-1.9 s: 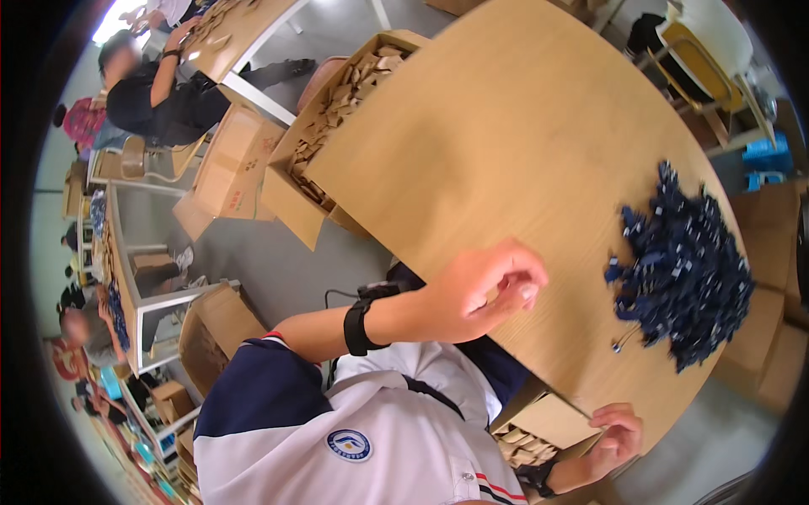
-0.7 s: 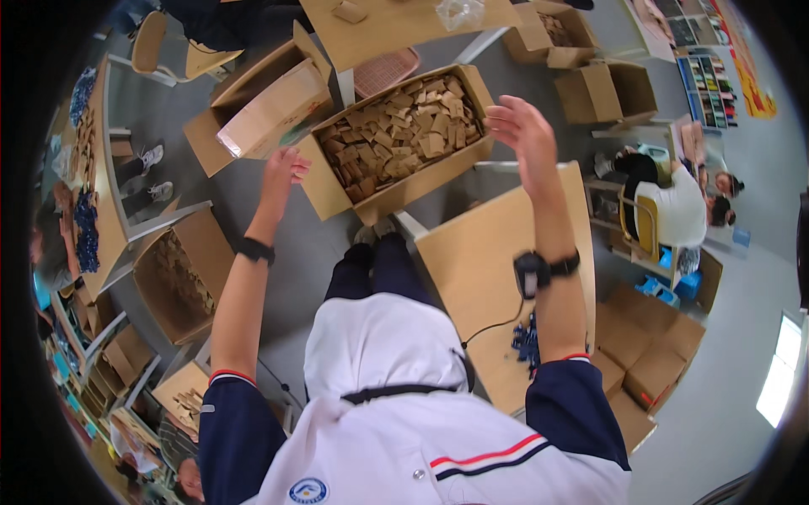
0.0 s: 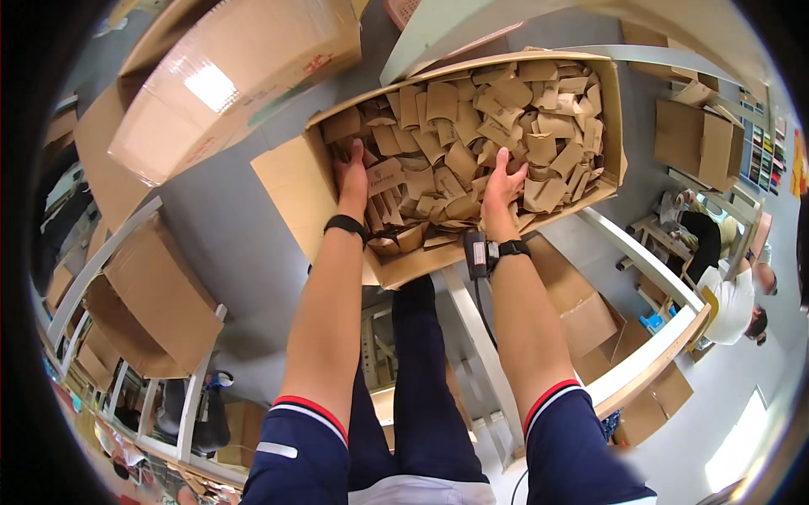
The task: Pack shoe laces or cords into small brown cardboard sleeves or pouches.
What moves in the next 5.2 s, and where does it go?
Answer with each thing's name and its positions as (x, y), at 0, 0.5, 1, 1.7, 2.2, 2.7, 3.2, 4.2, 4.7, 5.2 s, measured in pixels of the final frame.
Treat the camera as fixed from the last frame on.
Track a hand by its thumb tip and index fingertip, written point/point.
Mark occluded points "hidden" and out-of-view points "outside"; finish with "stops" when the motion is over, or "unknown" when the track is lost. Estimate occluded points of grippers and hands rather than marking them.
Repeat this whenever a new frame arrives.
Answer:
small bunch of brown cardboard sleeves: (423, 189) (422, 189) (428, 197) (680, 444) (616, 412) stops
large bunch of brown cardboard sleeves: hidden hidden hidden hidden hidden hidden (441, 190) (485, 183) (501, 189) (560, 230)
left hand: (360, 141)/(337, 153) (410, 151)/(389, 144) (430, 165)/(413, 147) (709, 454)/(730, 399) (639, 404)/(638, 384) (616, 366)/(629, 346) (375, 157)/(359, 129) (501, 155)/(483, 132) (510, 165)/(487, 130) (572, 217)/(549, 154)
right hand: (503, 148)/(526, 165) (450, 150)/(447, 148) (450, 158)/(431, 150) (708, 432)/(717, 395) (626, 431)/(621, 419) (681, 405)/(681, 358) (523, 168)/(527, 183) (513, 164)/(486, 150) (521, 175)/(493, 157) (541, 205)/(516, 180)

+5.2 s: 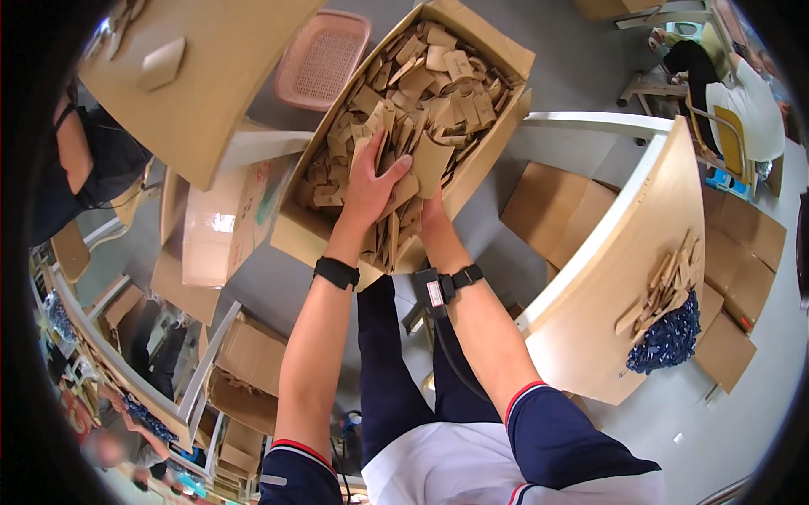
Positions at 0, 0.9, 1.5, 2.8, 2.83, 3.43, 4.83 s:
large bunch of brown cardboard sleeves: (404, 174) (678, 291) (661, 286) (654, 275) stops
left hand: (409, 159)/(383, 132) (698, 304)/(698, 259) (669, 289)/(684, 261) (268, 280)/(249, 233) (265, 279)/(245, 229) (274, 137)/(262, 62) outside
right hand: (423, 158)/(398, 156) (691, 297)/(689, 272) (685, 305)/(672, 301) (419, 359)/(430, 311) (427, 351)/(437, 305) (642, 301)/(634, 270) (507, 111)/(514, 114)

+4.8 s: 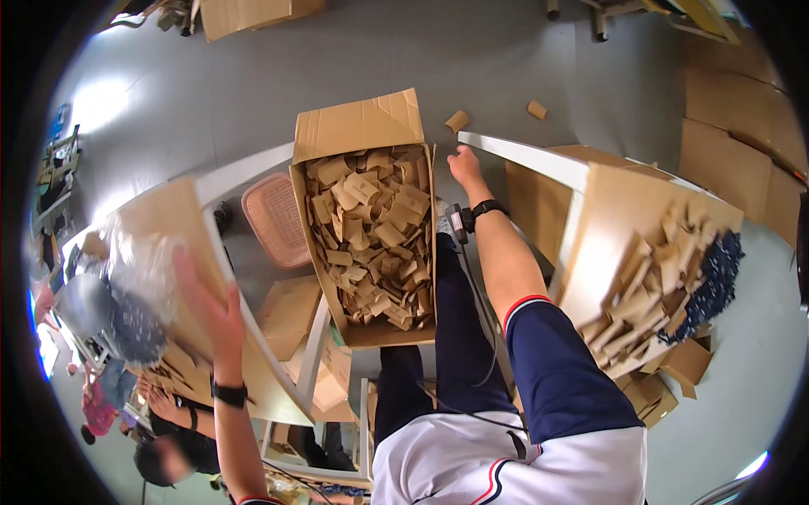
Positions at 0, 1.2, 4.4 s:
single brown cardboard sleeve: (458, 121) (453, 121) (480, 55)
single brown cardboard sleeve: (537, 110) (537, 110) (484, 59)
right hand: (453, 154)/(462, 145) (452, 124)/(457, 123) (480, 57)/(479, 57)

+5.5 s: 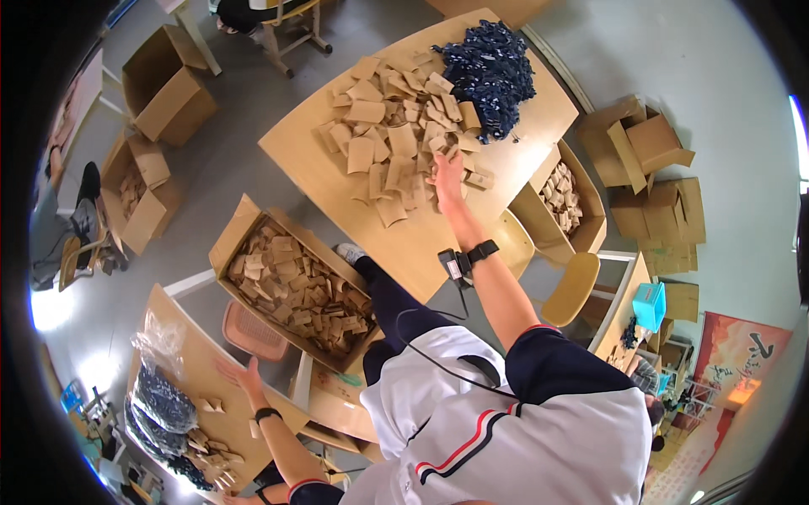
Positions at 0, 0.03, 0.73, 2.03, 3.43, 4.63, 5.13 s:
large bunch of brown cardboard sleeves: (394, 133) (394, 133) (394, 133) (390, 154) (433, 159) stops
pile of dark blue cords: (488, 76) (488, 76) (488, 76) (488, 76) (509, 94) (525, 116) (532, 127)
left hand: (250, 359)/(213, 358) (253, 358)/(216, 358) (259, 369)/(226, 366) (440, 271)/(399, 259) (485, 223)/(472, 209) (488, 201)/(482, 181) (488, 200)/(480, 180)
right hand: (436, 154)/(449, 150) (439, 153)/(455, 149) (452, 264)/(448, 250) (367, 79)/(359, 64) (492, 125)/(483, 107) (499, 69)/(494, 65) (447, 121)/(439, 115)

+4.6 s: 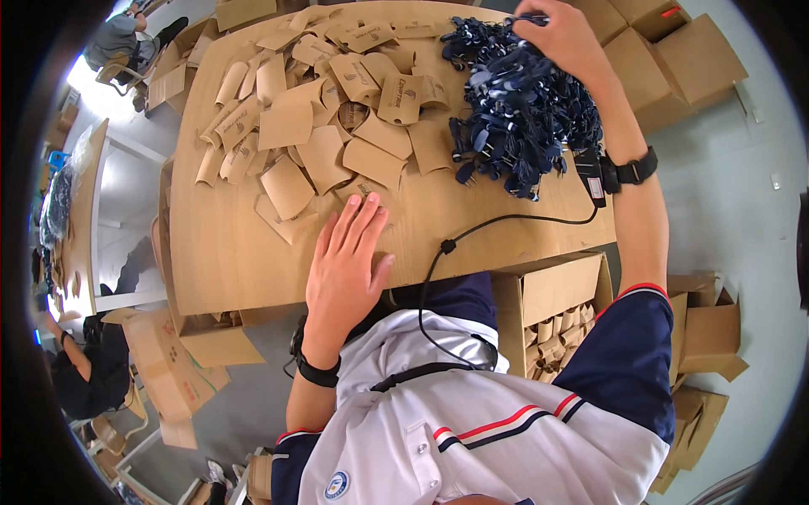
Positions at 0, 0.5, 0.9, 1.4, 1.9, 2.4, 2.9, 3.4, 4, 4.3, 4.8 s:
coiled dark blue earphone cord: hidden (390, 98) (385, 97) (399, 90) (426, 118) (398, 288) (420, 250) (426, 236) (424, 256) (445, 250) (457, 249)
left hand: (381, 259)/(382, 211) (381, 256)/(381, 208) (385, 255)/(383, 208) (377, 251)/(378, 206) (388, 197)/(377, 147) (369, 274)/(392, 174) (423, 261)/(427, 209) (425, 243)/(450, 217) (394, 225)/(387, 201) (419, 268)/(427, 240) (443, 270)/(438, 263)
right hand: (514, 26)/(511, 21) (410, 105)/(403, 90) (384, 112)/(378, 88) (403, 95)/(398, 81) (481, 105)/(476, 70) (404, 290)/(390, 237) (439, 244)/(445, 230) (496, 233)/(506, 207) (427, 275)/(413, 208) (448, 249)/(450, 215) (458, 254)/(451, 227)

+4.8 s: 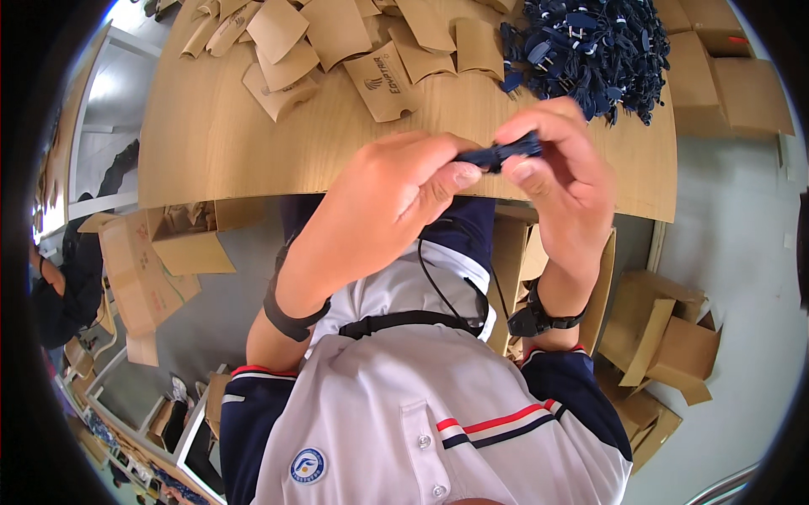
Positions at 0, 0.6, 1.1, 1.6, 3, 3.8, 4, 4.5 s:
coiled dark blue earphone cord: (498, 154) (586, 48) (599, 28) (438, 124) hidden hidden hidden hidden
printed brown cardboard pouch: (382, 83) (396, 93) (478, 141) (432, 147) (421, 37) (438, 60) (459, 91) (436, 153)
left hand: (476, 176)/(464, 170) (356, 106)/(385, 78) (503, 161)/(521, 115) (490, 168)/(491, 132) (376, 16)/(464, 20) (385, 84)/(402, 46) (402, 143)/(430, 125) (401, 156)/(403, 132)
right hand: (499, 161)/(496, 124) (616, 57)/(647, 22) (653, 88)/(689, 44) (516, 135)/(473, 112) (417, 124)/(425, 65) (522, 73)/(452, 50) (484, 57)/(398, 61) (397, 185)/(392, 185)

